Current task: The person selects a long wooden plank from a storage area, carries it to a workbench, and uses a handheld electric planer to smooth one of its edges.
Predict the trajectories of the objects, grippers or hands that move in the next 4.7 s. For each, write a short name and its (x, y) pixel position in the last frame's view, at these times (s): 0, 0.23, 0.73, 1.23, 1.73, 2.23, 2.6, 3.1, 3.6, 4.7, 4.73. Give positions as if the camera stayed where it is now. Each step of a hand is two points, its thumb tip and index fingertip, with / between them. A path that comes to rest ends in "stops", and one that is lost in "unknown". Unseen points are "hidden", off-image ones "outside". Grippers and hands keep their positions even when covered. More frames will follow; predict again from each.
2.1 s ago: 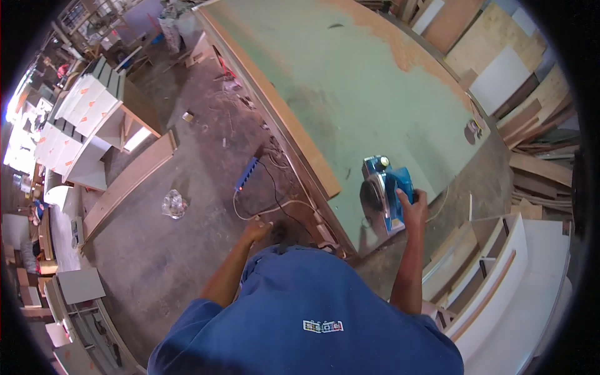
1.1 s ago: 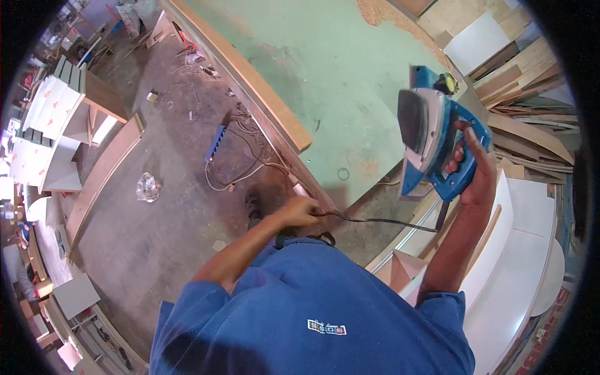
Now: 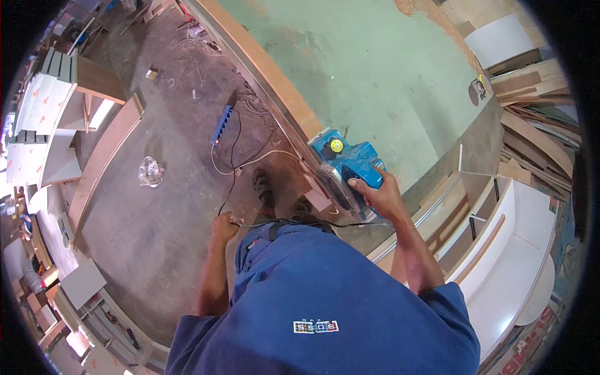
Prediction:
blue electric planer: (345, 171) (341, 165) (322, 142) (281, 86) (295, 104) (350, 181) (330, 155) (297, 103) (247, 46) (348, 177) (347, 175)
black power cord: (281, 222) (286, 221) (293, 210) (291, 197) (289, 197) (290, 221) (284, 215) (284, 198) (275, 178) (290, 217) (289, 216)
left hand: (239, 221)/(231, 220) (242, 222)/(233, 219) (239, 223)/(231, 226) (234, 224)/(228, 227) (226, 219)/(223, 229) (241, 211)/(233, 219) (234, 206)/(227, 215) (219, 188)/(213, 197) (206, 185)/(204, 195) (239, 204)/(232, 212) (239, 204)/(231, 213)
right hand: (349, 183)/(358, 177) (344, 173)/(352, 168) (322, 141)/(334, 145) (274, 71)/(291, 84) (288, 89)/(305, 102) (354, 193)/(362, 186) (334, 165)/(343, 161) (300, 106)/(312, 111) (240, 36)/(256, 45) (355, 190)/(364, 183) (352, 188)/(361, 181)

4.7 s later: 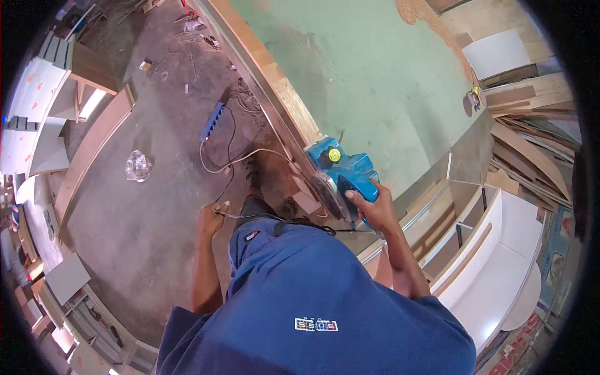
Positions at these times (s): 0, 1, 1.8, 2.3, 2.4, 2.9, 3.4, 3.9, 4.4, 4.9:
blue electric planer: (342, 179) (265, 55) (220, 2) outside outside outside outside outside outside outside
black power cord: (277, 217) (233, 146) (205, 104) (189, 74) (187, 69) (178, 47) (164, 21) (161, 7) outside outside
left hand: (227, 203)/(219, 212) (171, 147)/(165, 163) (148, 129)/(145, 143) (131, 98)/(127, 112) (129, 94)/(125, 107) (126, 71)/(122, 82) (122, 41)/(117, 51) (120, 29)/(117, 38) (123, 22)/(121, 30) (126, 9)/(125, 15)
right hand: (348, 193)/(356, 185) (265, 47)/(279, 56) outside/(227, 0) outside outside outside outside outside outside outside

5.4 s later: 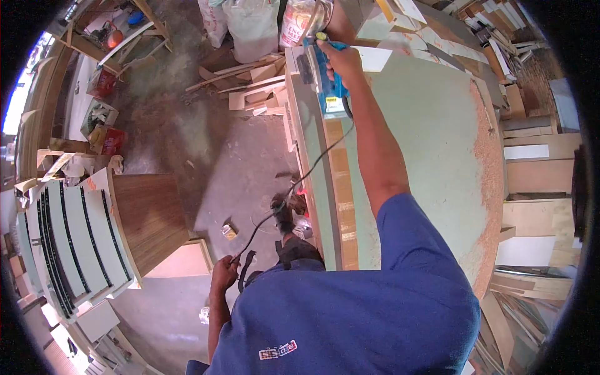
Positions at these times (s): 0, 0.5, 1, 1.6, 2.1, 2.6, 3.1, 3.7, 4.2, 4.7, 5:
blue electric planer: (324, 73) (336, 122) (352, 222) (359, 296) (359, 340) (355, 368) outside outside outside stops
black power cord: (289, 193) (291, 223) (295, 273) (299, 311) (309, 335) (310, 366) outside outside outside stops
left hand: (237, 257)/(237, 267) (229, 266)/(229, 276) (228, 295)/(221, 299) (242, 317)/(233, 320) (257, 338)/(248, 339) (265, 372)/(256, 374) outside outside outside outside outside
right hand: (314, 43)/(326, 59) (332, 91)/(341, 114) (357, 200)/(362, 214) (362, 289)/(365, 292) (363, 337)/(365, 338) (357, 367)/(360, 365) outside outside outside outside outside

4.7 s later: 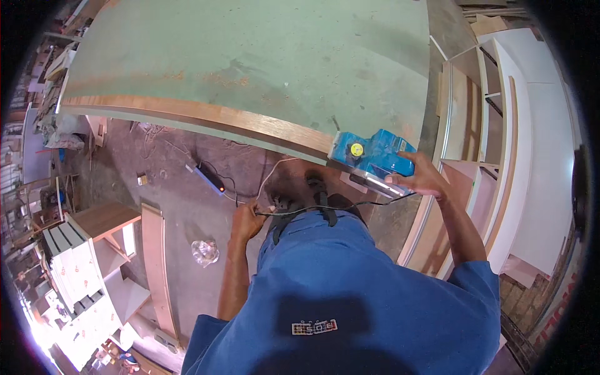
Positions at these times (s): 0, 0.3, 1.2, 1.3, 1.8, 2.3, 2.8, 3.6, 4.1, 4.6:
blue electric planer: (374, 162) (362, 157) (185, 113) (170, 109) (129, 103) (107, 101) (89, 101) (72, 102) (63, 102) (57, 104)
black power cord: (319, 207) (313, 209) (229, 177) (222, 174) (185, 172) (157, 159) (125, 152) (99, 140) (91, 136) (89, 130)
left hand: (273, 209)/(258, 214) (268, 214)/(254, 222) (201, 225)/(202, 238) (192, 221)/(194, 234) (165, 218)/(168, 229) (140, 203)/(144, 214) (109, 194)/(112, 204) (88, 174)/(91, 183) (81, 169)/(85, 179) (79, 167)/(81, 176)
right hand: (386, 184)/(398, 156) (374, 177)/(379, 153) (174, 113)/(192, 105) (159, 110)/(177, 101) (119, 102)/(132, 97) (98, 101)/(110, 96) (82, 104)/(92, 98) (68, 103)/(74, 99) (60, 102)/(64, 100) (54, 104)/(57, 101)

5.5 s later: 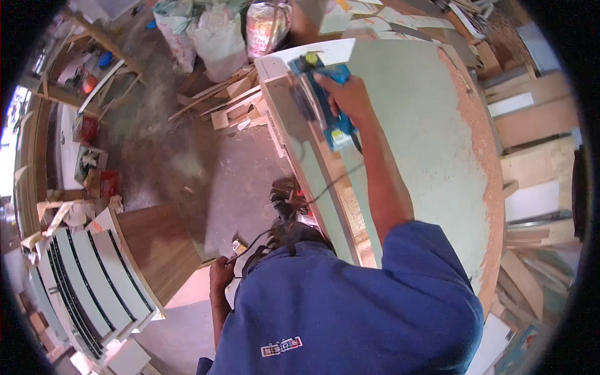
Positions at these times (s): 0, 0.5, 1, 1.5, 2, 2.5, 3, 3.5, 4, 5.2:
blue electric planer: (321, 97) (397, 302) (391, 342) (391, 334) (385, 302) (374, 256) (350, 188) (323, 126) (304, 79) (359, 326)
black power cord: (292, 212) (322, 300) (336, 327) (340, 326) (322, 301) (310, 278) (301, 243) (291, 220) (280, 200) (283, 283)
left hand: (235, 256)/(230, 266) (267, 265)/(255, 261) (312, 296)/(309, 290) (312, 307)/(309, 302) (286, 290)/(279, 287) (268, 267)/(260, 268) (243, 253)/(238, 257) (238, 242)/(236, 256) (229, 232)/(232, 249) (252, 217)/(247, 218)
right hand: (317, 78)/(327, 93) (408, 301)/(406, 303) (398, 349)/(393, 349) (393, 344)/(393, 340) (390, 308)/(391, 302) (383, 256)/(383, 252) (358, 176)/(359, 188) (327, 104)/(331, 126) (301, 56)/(309, 79) (376, 336)/(359, 334)

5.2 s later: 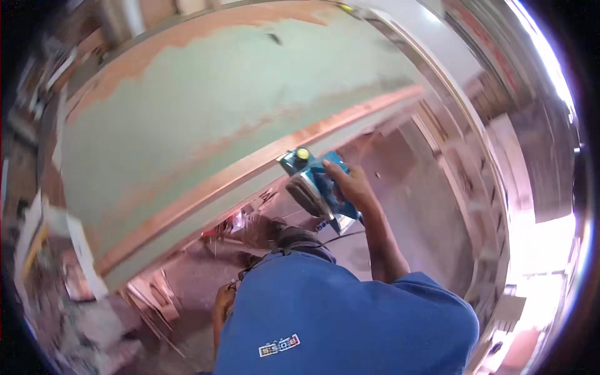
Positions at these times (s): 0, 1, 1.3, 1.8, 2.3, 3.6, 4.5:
blue electric planer: (317, 187) (347, 227) (345, 230) (325, 238) (321, 223) (307, 225) (266, 256)
black power cord: (305, 247) (314, 215) (318, 223) (297, 250) (316, 253) (316, 250) (296, 266)
left hand: (236, 284)/(239, 287) (297, 191)/(293, 198) (298, 202)/(294, 211) (262, 247)/(264, 253) (288, 277)/(288, 280) (307, 276)/(306, 279) (300, 293)/(299, 296)
right hand: (329, 166)/(332, 183) (359, 222)/(354, 229) (355, 226)/(351, 232) (334, 233)/(334, 240) (328, 222)/(334, 219) (315, 225)/(317, 216) (268, 257)/(269, 243)

